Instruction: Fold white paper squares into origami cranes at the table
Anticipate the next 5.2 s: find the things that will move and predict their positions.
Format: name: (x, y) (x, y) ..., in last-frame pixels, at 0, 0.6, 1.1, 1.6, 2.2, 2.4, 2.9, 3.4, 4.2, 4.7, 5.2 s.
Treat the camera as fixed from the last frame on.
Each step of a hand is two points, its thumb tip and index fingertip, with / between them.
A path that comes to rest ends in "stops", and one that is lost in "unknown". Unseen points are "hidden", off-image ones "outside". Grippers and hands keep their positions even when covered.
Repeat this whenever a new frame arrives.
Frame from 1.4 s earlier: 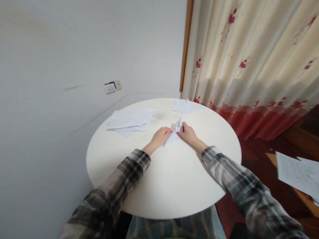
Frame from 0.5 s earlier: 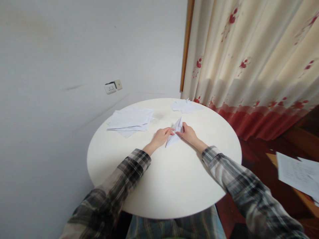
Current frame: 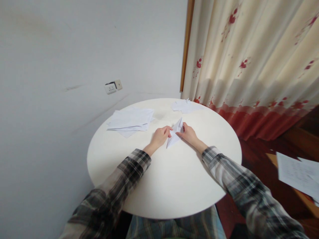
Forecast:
folded white origami paper: (174, 133) (175, 133) (174, 133) (174, 136) (175, 136) (176, 137) (175, 138) (175, 138) (181, 129) (183, 128) (185, 127)
left hand: (169, 129)/(173, 131) (171, 130)/(174, 135) (168, 132)/(170, 125) (172, 134)/(171, 133) (172, 134)/(172, 133) (173, 133)/(172, 135) (175, 132)/(175, 132) (173, 131)/(174, 128) (170, 137)/(178, 136) (170, 138)/(179, 140) (170, 139)/(178, 142)
right hand: (177, 133)/(181, 128) (177, 133)/(181, 128) (177, 134)/(180, 128) (176, 136)/(176, 126) (177, 135)/(177, 129) (176, 135)/(176, 131) (176, 136)/(173, 130) (176, 135)/(174, 130) (184, 131)/(186, 126) (187, 129)/(189, 125) (189, 128)/(192, 123)

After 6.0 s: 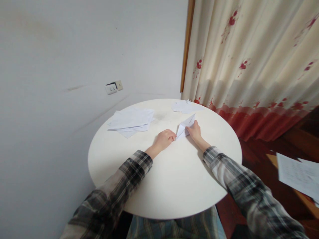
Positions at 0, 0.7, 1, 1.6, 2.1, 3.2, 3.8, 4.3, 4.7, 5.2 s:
folded white origami paper: (184, 127) (177, 136) (176, 136) (175, 134) (174, 136) (175, 137) (176, 135) stops
left hand: (169, 137)/(175, 141) (173, 137)/(174, 133) (172, 136)/(172, 134) (168, 133)/(171, 127) (169, 133)/(172, 131) (174, 136)/(177, 133) (174, 136)/(178, 134) (175, 137)/(178, 136) (174, 136)/(178, 136) (177, 139)/(178, 134)
right hand: (187, 128)/(191, 123) (177, 135)/(177, 130) (178, 134)/(177, 129) (179, 133)/(177, 126) (178, 133)/(176, 126) (178, 133)/(175, 128) (180, 131)/(178, 128) (181, 131)/(178, 128) (182, 132)/(175, 129) (180, 132)/(175, 130)

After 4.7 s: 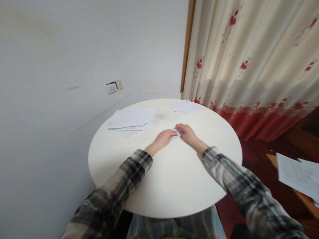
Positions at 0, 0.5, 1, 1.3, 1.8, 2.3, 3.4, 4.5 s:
left hand: (174, 136)/(178, 136) (177, 139)/(178, 134) (177, 138)/(176, 135) (176, 137)/(176, 136) (175, 137)/(175, 134) (172, 136)/(172, 136) (172, 135)/(174, 135) (168, 133)/(171, 133)
right hand: (182, 132)/(175, 128) (180, 132)/(175, 130) (181, 130)/(177, 130) (181, 132)/(176, 131) (176, 135)/(171, 131) (175, 137)/(174, 134) (176, 134)/(172, 132) (177, 134)/(174, 132)

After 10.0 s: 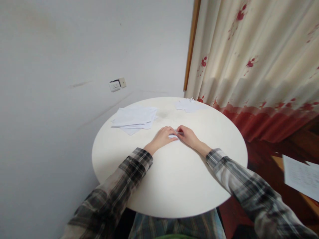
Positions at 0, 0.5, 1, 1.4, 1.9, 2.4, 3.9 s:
left hand: (177, 139)/(177, 136) (176, 137)/(177, 136) (176, 137)/(174, 134) (174, 136)/(175, 132) (173, 133)/(173, 133) (175, 134)/(175, 133) (168, 127)/(171, 126)

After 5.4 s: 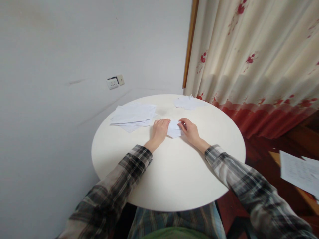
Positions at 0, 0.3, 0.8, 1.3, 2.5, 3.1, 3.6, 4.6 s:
left hand: (170, 123)/(170, 123) (169, 126)/(168, 127) (165, 125)/(166, 125) (175, 130)/(175, 127) (176, 133)/(177, 133) (174, 131)/(177, 131) (173, 131)/(175, 130) (173, 131)/(173, 131)
right hand: (180, 125)/(179, 122) (178, 129)/(177, 127) (176, 131)/(174, 128) (177, 132)/(173, 130) (180, 130)/(176, 128) (180, 130)/(176, 129) (178, 129)/(178, 130) (176, 132)/(174, 133)

